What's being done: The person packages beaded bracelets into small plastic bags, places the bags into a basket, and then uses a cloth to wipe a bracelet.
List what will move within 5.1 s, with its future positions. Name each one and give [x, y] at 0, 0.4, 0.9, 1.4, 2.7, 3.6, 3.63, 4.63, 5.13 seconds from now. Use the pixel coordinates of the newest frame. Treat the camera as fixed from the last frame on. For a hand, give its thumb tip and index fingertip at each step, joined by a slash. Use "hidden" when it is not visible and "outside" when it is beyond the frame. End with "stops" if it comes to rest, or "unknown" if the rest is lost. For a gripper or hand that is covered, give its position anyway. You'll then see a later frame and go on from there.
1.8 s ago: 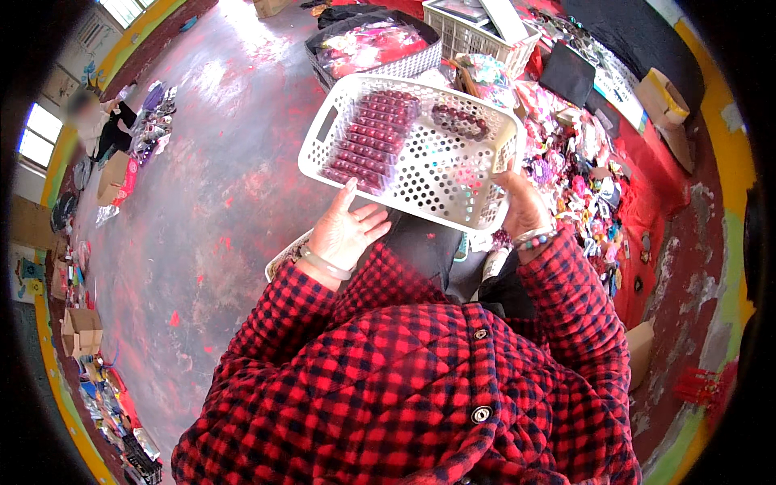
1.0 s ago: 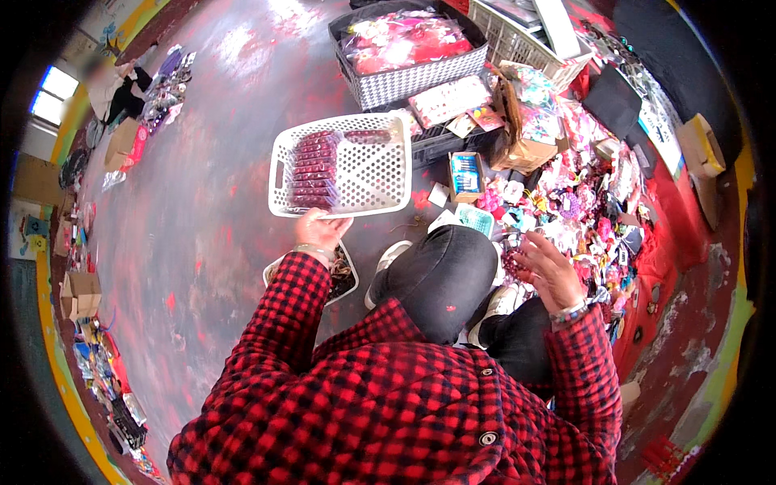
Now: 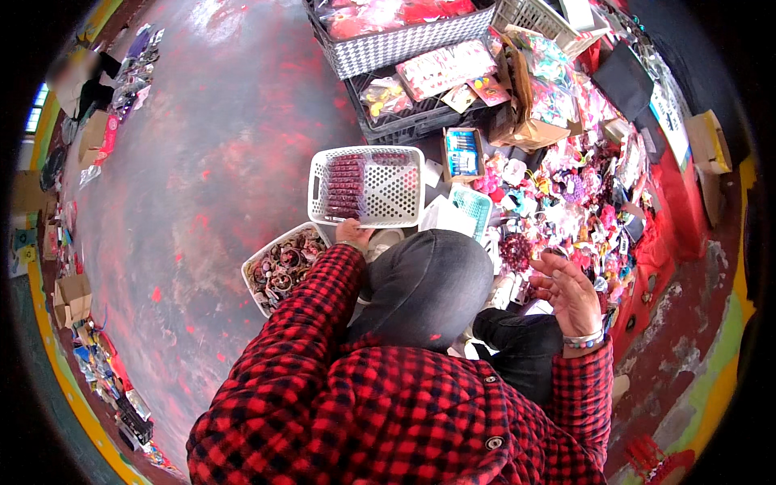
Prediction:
white perforated basket with bagged bracelets: [366, 187] [380, 188] [395, 180] stops
gray cloth: hidden hidden hidden [547, 439] [594, 436] [607, 354] [606, 350] [609, 401] [600, 409]
left hand: [377, 226]/[366, 229] [380, 225]/[378, 223] [401, 234]/[402, 249] [616, 407]/[618, 391] [573, 388]/[573, 383] [587, 353]/[584, 348] [587, 351]/[584, 346] [569, 375]/[565, 369] [566, 386]/[561, 379]
right hand: [560, 275]/[547, 261] [561, 275]/[548, 263] [653, 352]/[638, 365] [605, 439]/[604, 436] [592, 428]/[591, 423] [580, 353]/[588, 343] [579, 352]/[587, 342] [601, 392]/[599, 388] [595, 393]/[593, 390]

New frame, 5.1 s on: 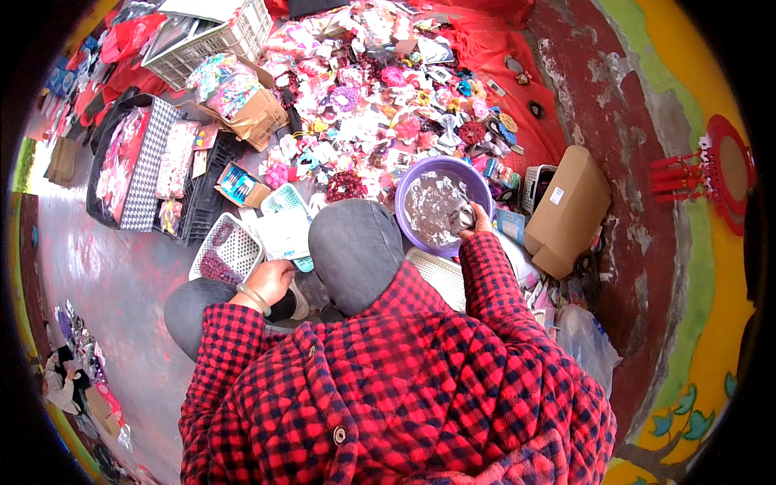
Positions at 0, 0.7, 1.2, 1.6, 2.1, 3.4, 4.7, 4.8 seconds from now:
gray cloth: [463, 216] [466, 214] [464, 218] [459, 220] [459, 213] [466, 231] [448, 243] [450, 243]
left hand: [292, 273]/[291, 271] [288, 282]/[287, 279] [283, 283]/[284, 280] [280, 285]/[281, 282] [281, 283]/[280, 281] [279, 289]/[279, 287] stops
right hand: [470, 202]/[466, 203] [469, 201]/[470, 197] [471, 196]/[472, 194] [479, 183]/[470, 197] [479, 180]/[472, 195] [479, 201]/[477, 197] [473, 197]/[471, 212] [474, 197]/[472, 212]

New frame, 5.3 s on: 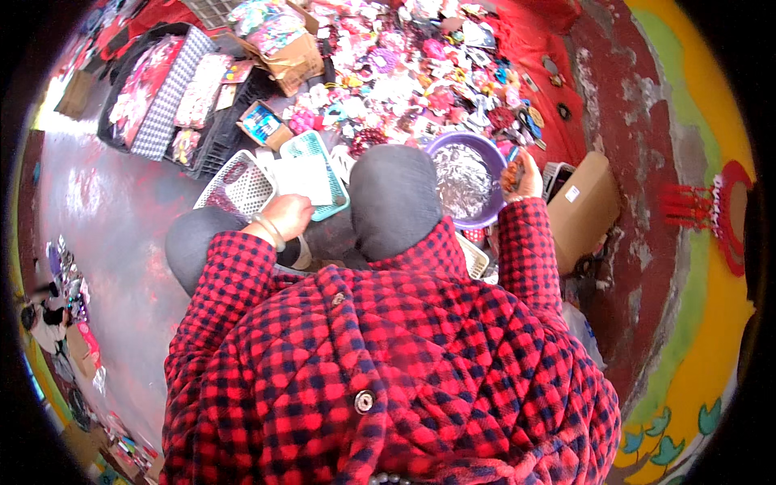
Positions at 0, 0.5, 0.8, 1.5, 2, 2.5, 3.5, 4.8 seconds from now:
gray cloth: [515, 175] [514, 144] [497, 125] [489, 107] [504, 179] [175, 160] [255, 66] [214, 57]
dark red beaded bracelet: hidden hidden hidden [355, 80] [184, 197] [114, 175] [233, 57] [193, 71]
left hand: [311, 211]/[307, 211] [328, 136]/[328, 138] [349, 113]/[351, 112] [352, 75]/[356, 74] [160, 194]/[177, 169] [105, 162]/[113, 146] [239, 70]/[233, 49] [174, 59]/[189, 54]
right hand: [523, 149]/[520, 161] [525, 132]/[518, 125] [507, 113]/[501, 111] [508, 106]/[499, 103] [541, 101]/[532, 105] [163, 27]/[164, 31] [231, 35]/[233, 43] [188, 88]/[191, 57]

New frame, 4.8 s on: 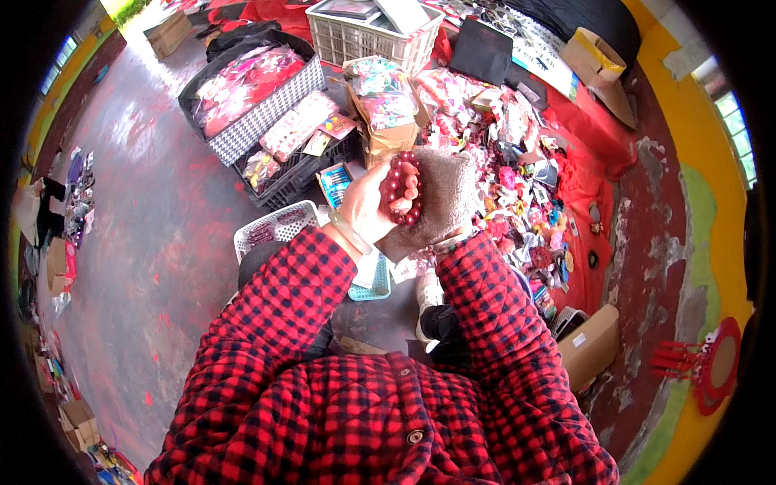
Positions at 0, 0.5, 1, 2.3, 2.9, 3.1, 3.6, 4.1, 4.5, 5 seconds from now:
gray cloth: [436, 196] [436, 199] [467, 186] [436, 177] [419, 184] [426, 190] [436, 186] [386, 184] [415, 171] [405, 173]
dark red beaded bracelet: [404, 188] [414, 203] [460, 177] hidden hidden hidden [429, 210] [441, 176] [451, 147] [392, 157]
left hand: [385, 154]/[408, 167] [419, 186]/[416, 193] [368, 207]/[368, 209] [421, 139]/[445, 131] [433, 162]/[437, 139] [430, 166]/[448, 150] [411, 172]/[433, 167] [429, 187]/[433, 160] [425, 157]/[432, 143] [389, 135]/[417, 129]
right hand: [396, 205]/[410, 173] [429, 166]/[402, 173] [492, 144]/[461, 143] [430, 153]/[439, 142] [425, 158]/[424, 152] [421, 171]/[424, 154] [489, 145]/[473, 142] [401, 207]/[405, 162] [473, 154]/[471, 142] [464, 159]/[445, 146]

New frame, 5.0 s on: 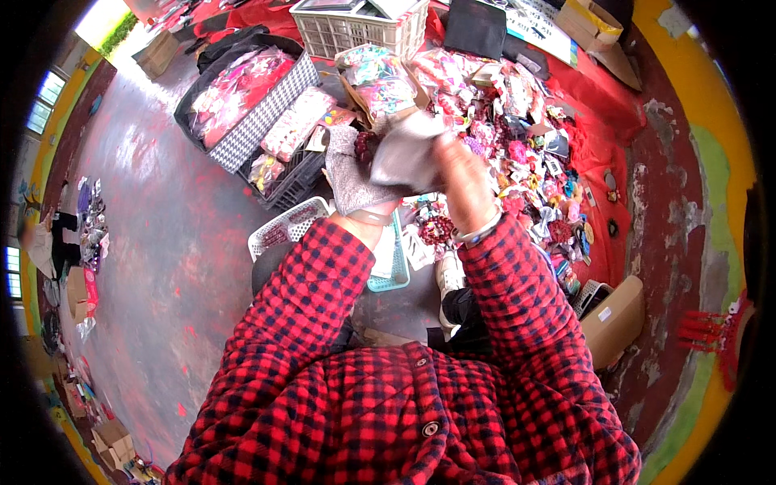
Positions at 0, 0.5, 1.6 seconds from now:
gray cloth: [382, 164] [374, 182] [404, 195]
left hand: [361, 126]/[390, 114] [376, 162]/[391, 132] [405, 157]/[428, 137]
right hand: [441, 139]/[421, 127] [379, 182]/[378, 138] [413, 164]/[412, 123]

